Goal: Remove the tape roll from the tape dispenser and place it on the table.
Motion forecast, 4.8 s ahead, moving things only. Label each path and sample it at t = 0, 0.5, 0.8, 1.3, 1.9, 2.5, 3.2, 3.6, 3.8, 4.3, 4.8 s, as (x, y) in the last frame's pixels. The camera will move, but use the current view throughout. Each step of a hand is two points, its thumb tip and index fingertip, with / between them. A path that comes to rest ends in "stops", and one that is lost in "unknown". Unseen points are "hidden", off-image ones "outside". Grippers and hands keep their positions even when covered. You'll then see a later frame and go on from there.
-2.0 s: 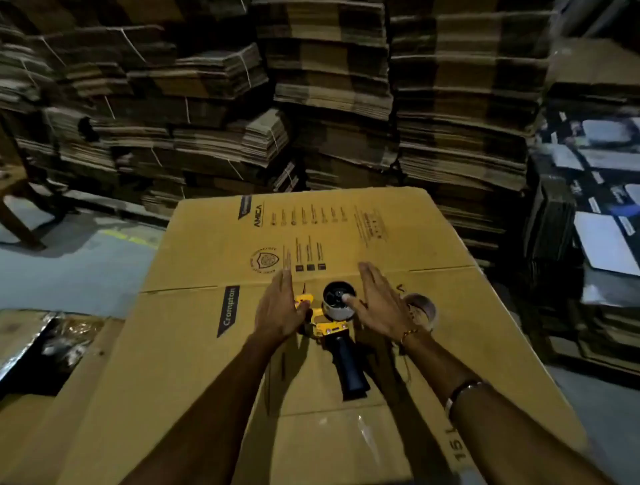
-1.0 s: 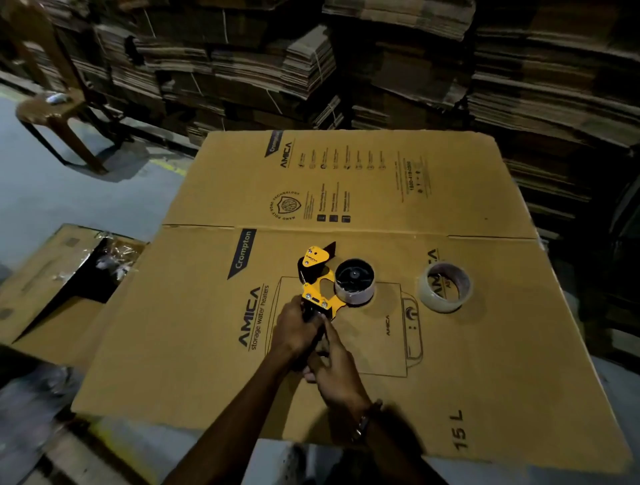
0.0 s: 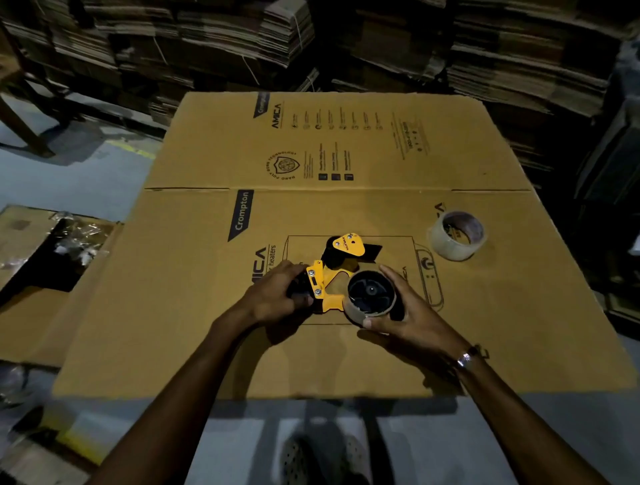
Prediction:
yellow and black tape dispenser: (330, 280) (332, 288) (337, 300) (342, 329) (342, 356) (349, 374) (325, 353) (323, 365) (325, 367) (326, 369) (322, 355)
nearly empty white tape roll: (370, 297) (371, 299) (370, 304) (378, 335) (390, 357) (404, 349) (373, 359) (359, 361) (359, 376) (360, 375) (361, 359)
left hand: (312, 298)/(312, 269) (338, 313)/(319, 246) (334, 318)/(322, 252) (332, 345)/(318, 294) (335, 361)/(320, 329) (356, 372)/(338, 343) (319, 345)/(322, 293) (332, 371)/(318, 344) (365, 400)/(338, 342) (369, 402)/(343, 341) (366, 397)/(341, 338)
right hand: (364, 324)/(381, 264) (365, 326)/(378, 265) (368, 333)/(375, 265) (368, 358)/(387, 293) (369, 372)/(408, 326) (417, 357)/(404, 320) (377, 371)/(374, 326) (367, 376)/(362, 327) (368, 391)/(357, 334) (362, 405)/(370, 330) (355, 379)/(370, 320)

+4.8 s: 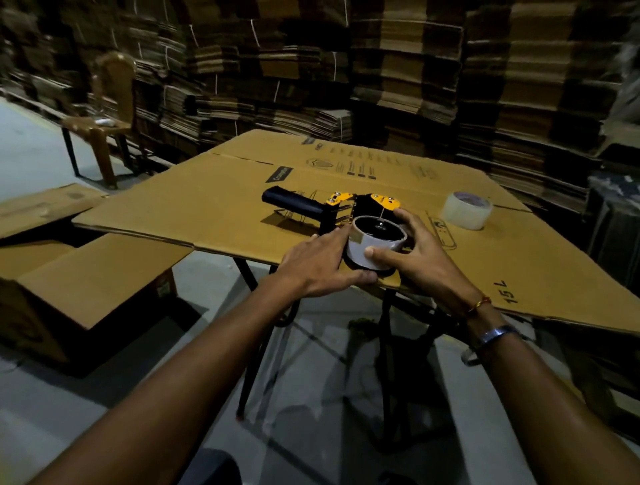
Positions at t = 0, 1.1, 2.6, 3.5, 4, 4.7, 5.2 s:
yellow and black tape dispenser: (342, 210) (359, 198) stops
nearly empty white tape roll: (376, 242) (391, 224) stops
left hand: (377, 273)/(358, 227) (391, 245)/(375, 219) (402, 253)/(377, 225) (399, 251)/(373, 223) (397, 248)/(375, 220) (394, 249)/(378, 216) (394, 249)/(372, 215)
right hand: (368, 253)/(388, 211) (378, 228)/(400, 199) (374, 234)/(398, 202) (371, 233)/(396, 197) (371, 230)/(396, 200) (372, 234)/(397, 203) (372, 236)/(397, 201)

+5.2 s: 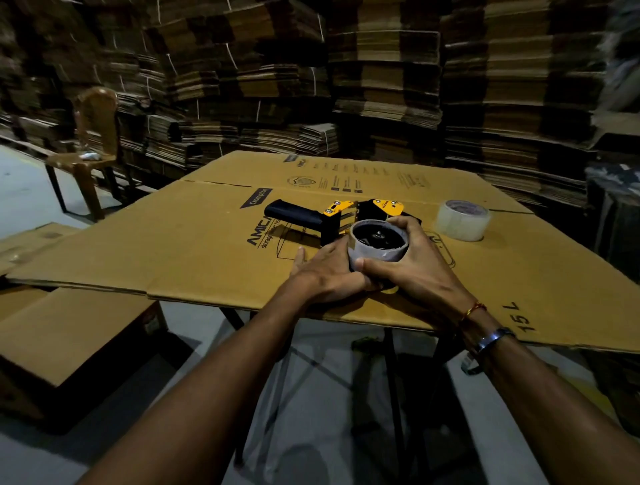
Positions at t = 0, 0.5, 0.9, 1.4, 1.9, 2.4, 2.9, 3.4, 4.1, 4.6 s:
right hand: (356, 264)/(383, 220) (354, 261)/(386, 211) (353, 253)/(375, 213) (356, 249)/(374, 215) (355, 251)/(373, 213) (365, 255)/(379, 221) (358, 264)/(376, 225) (355, 262)/(377, 219) (353, 261)/(378, 216) (359, 253)/(377, 220)

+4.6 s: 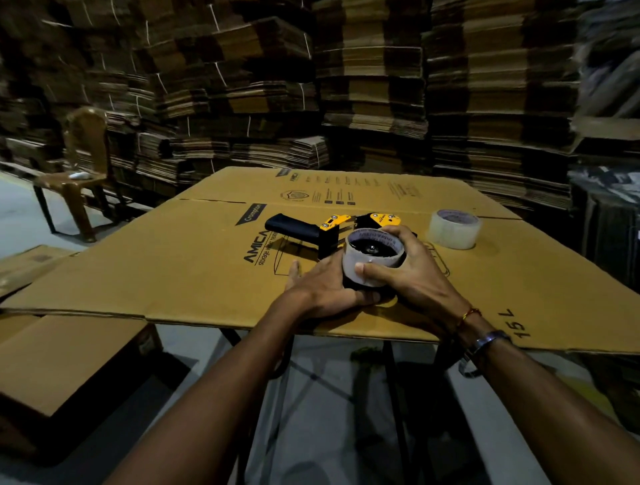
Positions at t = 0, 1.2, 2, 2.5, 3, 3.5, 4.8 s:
nearly empty white tape roll: (373, 256) (375, 253) (375, 253) (376, 253) (376, 250) (378, 248) (523, 268)
left hand: (384, 288)/(358, 247) (380, 288)/(358, 250) (378, 290)/(360, 249) (378, 289)/(359, 248) (378, 290)/(362, 252) (376, 290)/(363, 259) (383, 273)/(351, 245)
right hand: (356, 267)/(372, 234) (353, 277)/(378, 227) (354, 276)/(388, 222) (355, 270)/(377, 227) (353, 272)/(381, 221) (356, 271)/(381, 222) (497, 278)/(528, 247)

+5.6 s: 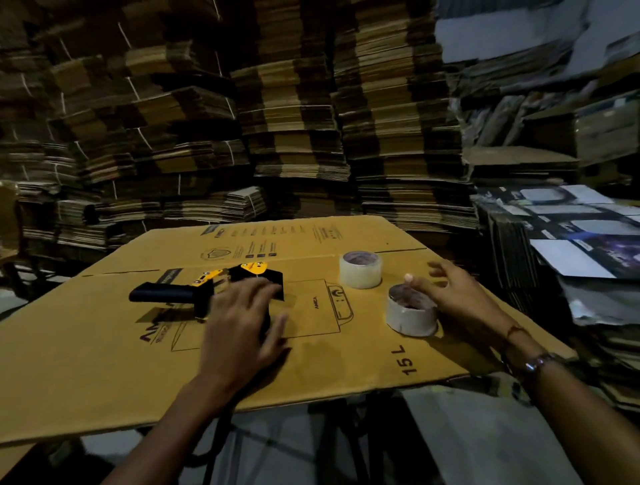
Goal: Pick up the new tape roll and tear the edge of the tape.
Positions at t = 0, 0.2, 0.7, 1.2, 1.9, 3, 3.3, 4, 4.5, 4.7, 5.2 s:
full clear tape roll: (360, 269) (360, 269) (362, 268) (348, 251) (259, 311) (279, 325) (278, 326) (276, 333) (279, 334) (278, 334) (283, 322)
left hand: (285, 315)/(274, 285) (347, 297)/(339, 278) (374, 280)/(340, 253) (357, 278)/(330, 235) (267, 355)/(236, 286) (273, 352)/(266, 300) (267, 342)/(262, 305) (265, 335)/(262, 315) (250, 333)/(262, 326) (252, 332)/(262, 323) (264, 328)/(263, 321)
right hand: (403, 273)/(427, 258) (392, 267)/(412, 253) (373, 275)/(384, 244) (361, 269)/(358, 223) (275, 347)/(281, 277) (295, 337)/(297, 296) (308, 319)/(304, 294) (304, 319)/(307, 304) (296, 322)/(308, 294) (295, 323)/(309, 294) (291, 330)/(313, 287)

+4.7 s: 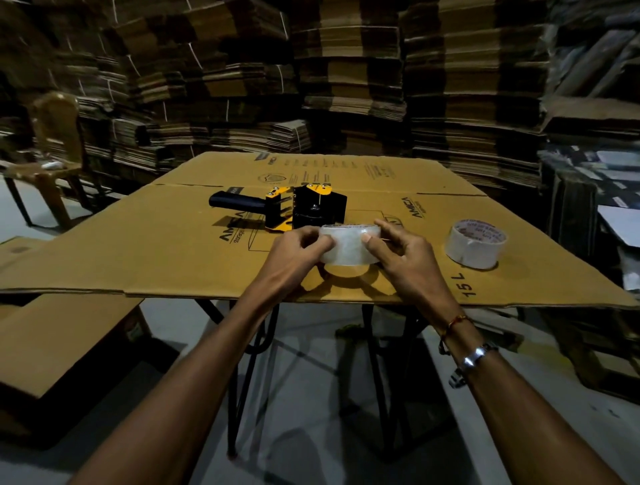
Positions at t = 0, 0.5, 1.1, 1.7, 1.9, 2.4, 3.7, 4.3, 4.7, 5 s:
full clear tape roll: (349, 245) (354, 236) (344, 240) (330, 228) (331, 241) (320, 229) (310, 209) (346, 226) (344, 231) (347, 227)
left hand: (331, 237)/(334, 234) (340, 236)/(334, 233) (343, 233)/(335, 223) (316, 212)/(332, 221) (313, 208)/(331, 224) (296, 201)/(328, 227) (275, 191)/(309, 207) (309, 216)/(321, 221) (313, 225)/(311, 227) (318, 235)/(320, 224)
right hand: (369, 236)/(379, 215) (363, 242)/(385, 208) (347, 252)/(373, 220) (359, 234)/(362, 221) (328, 257)/(337, 223) (320, 236)/(341, 225) (337, 234)/(342, 236) (356, 216)/(351, 211) (358, 221)/(347, 219) (362, 218)/(353, 214)

